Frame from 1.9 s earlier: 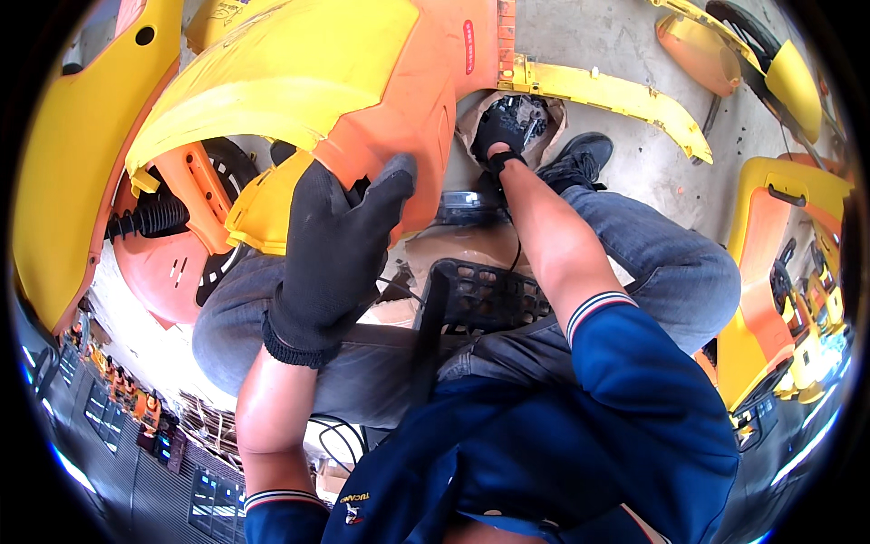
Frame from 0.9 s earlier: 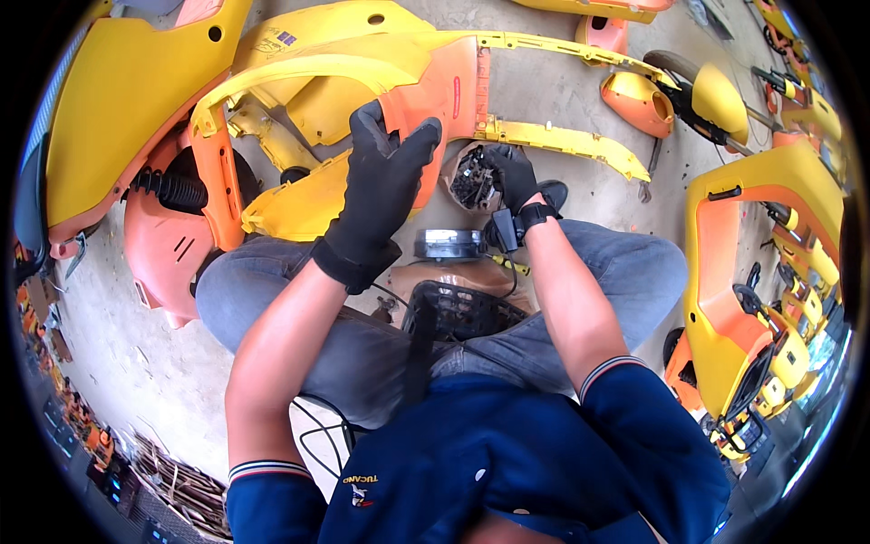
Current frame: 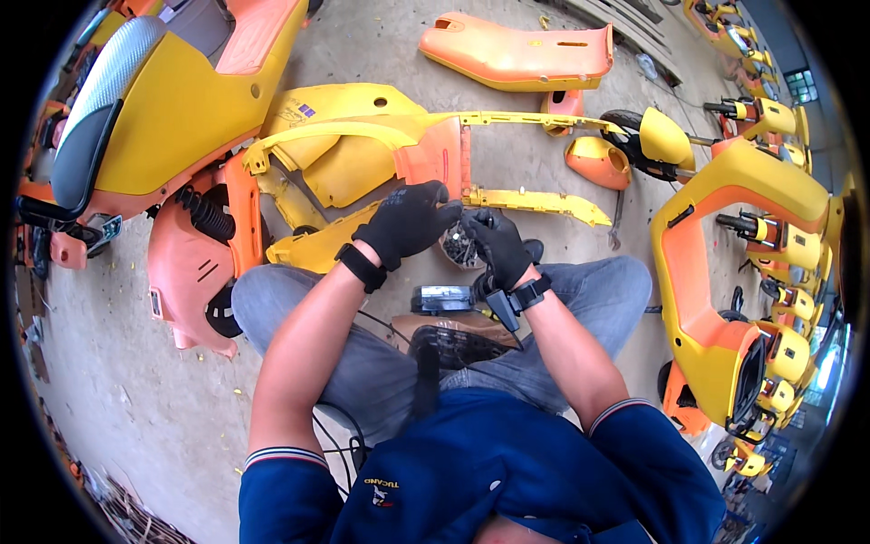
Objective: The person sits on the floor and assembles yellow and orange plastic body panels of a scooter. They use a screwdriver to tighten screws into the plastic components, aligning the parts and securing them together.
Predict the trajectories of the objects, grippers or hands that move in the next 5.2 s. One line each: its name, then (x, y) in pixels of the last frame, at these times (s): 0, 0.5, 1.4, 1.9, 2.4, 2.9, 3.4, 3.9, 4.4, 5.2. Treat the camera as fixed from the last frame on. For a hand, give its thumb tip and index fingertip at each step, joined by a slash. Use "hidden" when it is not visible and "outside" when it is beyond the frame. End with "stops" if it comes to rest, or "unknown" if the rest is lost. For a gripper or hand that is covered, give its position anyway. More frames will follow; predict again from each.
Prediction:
thin metal-shaft screwdriver: hidden hidden (480, 230) (474, 236) (461, 234) (456, 233) (463, 219) stops
left hand: (454, 208)/(443, 206) (459, 210)/(450, 216) (455, 199)/(454, 209) (462, 199)/(467, 207) (460, 197)/(466, 207) (442, 174)/(449, 183) (428, 157)/(441, 164) (438, 162)/(453, 173) (440, 169)/(455, 176) (444, 170)/(447, 181)
right hand: (469, 223)/(464, 221) (467, 222)/(461, 219) (467, 235)/(458, 226) (462, 246)/(453, 249) (464, 241)/(451, 239) (463, 258)/(456, 254) (473, 256)/(460, 251) stops

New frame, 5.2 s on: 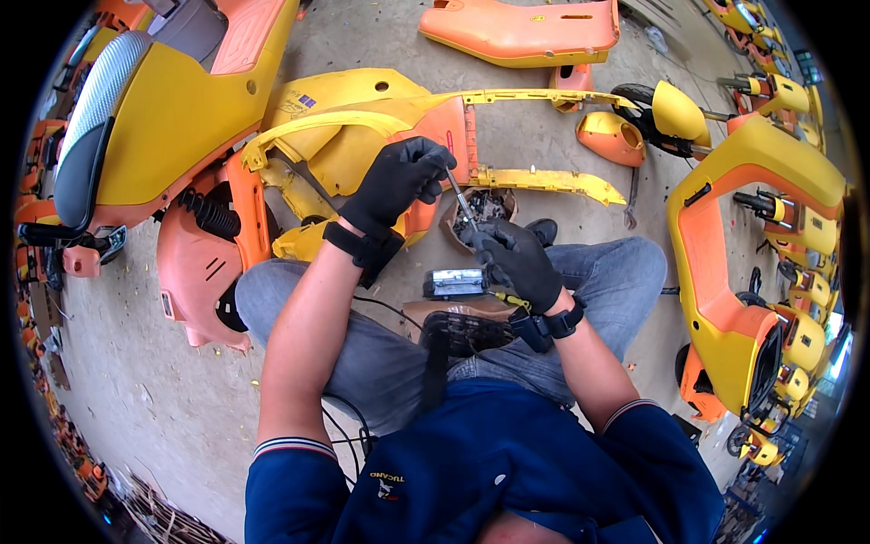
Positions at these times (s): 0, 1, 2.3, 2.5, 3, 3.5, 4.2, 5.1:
yellow and orange scooter body shell: (416, 128) (416, 128) (415, 135) (413, 133) (416, 142) (427, 141) (440, 138) (441, 133)
thin metal-shaft screwdriver: (462, 201) (463, 203) (499, 173) (494, 181) (483, 213) (475, 219) stops
left hand: (443, 155)/(448, 166) (441, 153)/(445, 164) (410, 149)/(384, 149) (408, 146)/(371, 140) (426, 181)/(415, 173) (436, 189)/(420, 190) (447, 201)/(433, 192) (452, 204)/(434, 197)
right hand: (483, 241)/(467, 239) (481, 244)/(477, 244) (486, 208)/(483, 207) (479, 210)/(478, 210) (473, 232)/(471, 235) (469, 239)/(468, 239) (474, 245)/(468, 237) (477, 241)/(472, 237)

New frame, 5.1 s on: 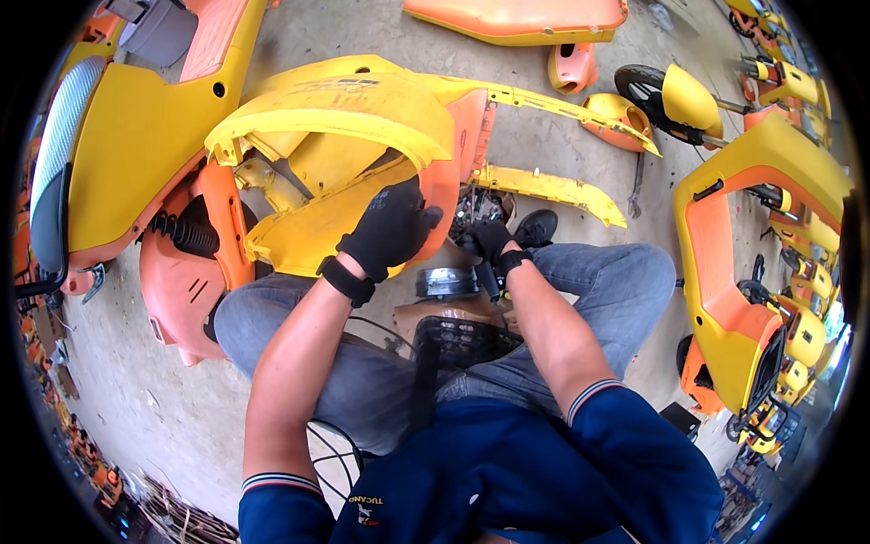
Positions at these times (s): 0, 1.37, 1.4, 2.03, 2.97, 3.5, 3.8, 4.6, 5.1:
right hand: (472, 239)/(466, 234) (470, 227)/(465, 220) (471, 227)/(465, 220) (471, 223)/(467, 217) (475, 212)/(469, 222) (473, 213)/(468, 220) (471, 222)/(470, 224) (476, 227)/(471, 222) (466, 222)/(464, 221)

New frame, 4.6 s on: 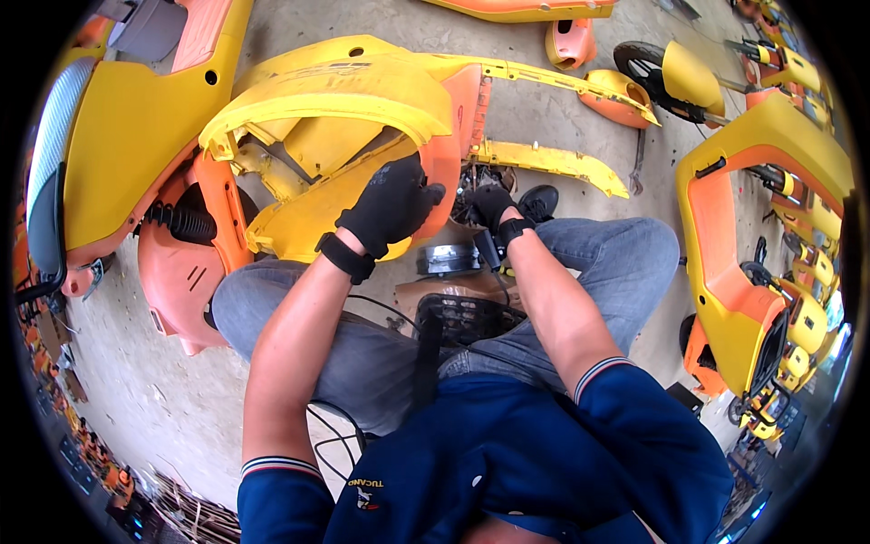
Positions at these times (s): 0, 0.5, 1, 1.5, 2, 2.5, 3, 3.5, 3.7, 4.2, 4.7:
left hand: (437, 192)/(418, 190) (435, 194)/(417, 188) (438, 196)/(417, 190) (435, 198)/(416, 190) (438, 197)/(418, 186) (437, 196)/(418, 188) (438, 195)/(418, 190) (437, 197)/(414, 193) (432, 206)/(409, 208) (439, 225)/(415, 231) (438, 225)/(415, 230)
right hand: (473, 206)/(469, 201) (463, 202)/(461, 200) (462, 197)/(457, 200) (465, 199)/(461, 199) (465, 195)/(463, 192) (464, 192)/(465, 194) (468, 186)/(471, 191) (467, 189)/(468, 191) (463, 181)/(461, 187) stops

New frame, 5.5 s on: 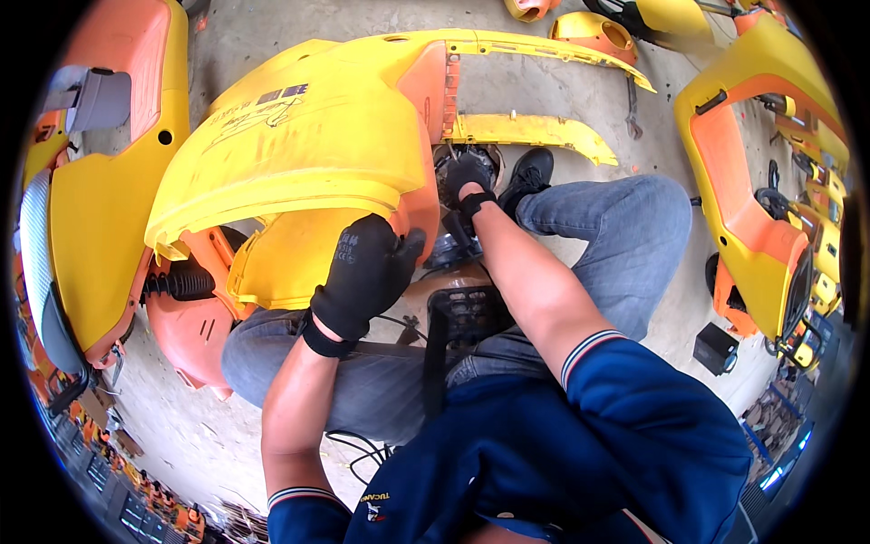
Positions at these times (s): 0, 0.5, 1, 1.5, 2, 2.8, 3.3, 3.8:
yellow and orange scooter body shell: (378, 143) (372, 142) (379, 126) (370, 137) (392, 125) (386, 137) stops
left hand: (421, 243)/(399, 252) (413, 244)/(391, 253) (414, 223)/(393, 223) (415, 174)/(403, 184) (446, 212)/(428, 213) (419, 268)/(428, 233) (418, 268)/(431, 234) (423, 258)/(423, 235)
right hand: (450, 167)/(452, 168) (446, 167)/(445, 164) (452, 160)/(455, 159) (456, 159)/(460, 159) (455, 147)/(454, 145) (439, 142)/(443, 144) (447, 129)/(441, 136) (442, 146)/(438, 145)

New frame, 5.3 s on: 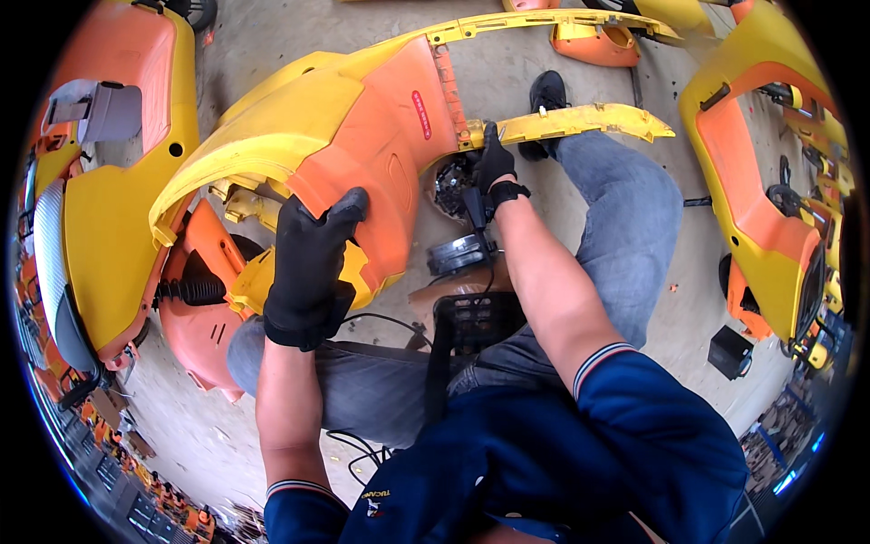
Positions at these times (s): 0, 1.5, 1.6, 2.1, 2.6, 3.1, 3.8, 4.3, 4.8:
yellow and orange scooter body shell: (360, 150) outside (373, 1) (369, 3) (381, 7) outside (379, 46) (348, 121) (315, 113)
thin metal-shaft screwdriver: hidden hidden hidden hidden hidden hidden (584, 47) (543, 76) (496, 73)
left hand: (354, 197)/(355, 187) (329, 239)/(332, 222) (328, 230)/(336, 213) (324, 239)/(328, 221) (325, 251)/(328, 226) (327, 254)/(332, 231) (331, 256)/(326, 228) (319, 224)/(320, 210) (322, 189)/(318, 176)
right hand: (489, 126)/(469, 143) (556, 34)/(551, 37) (562, 37)/(554, 37) (549, 32)/(544, 36) (565, 23)/(549, 25) (550, 33)/(545, 40) (546, 35)/(539, 40) (513, 72)/(520, 81) (475, 81)/(470, 90)

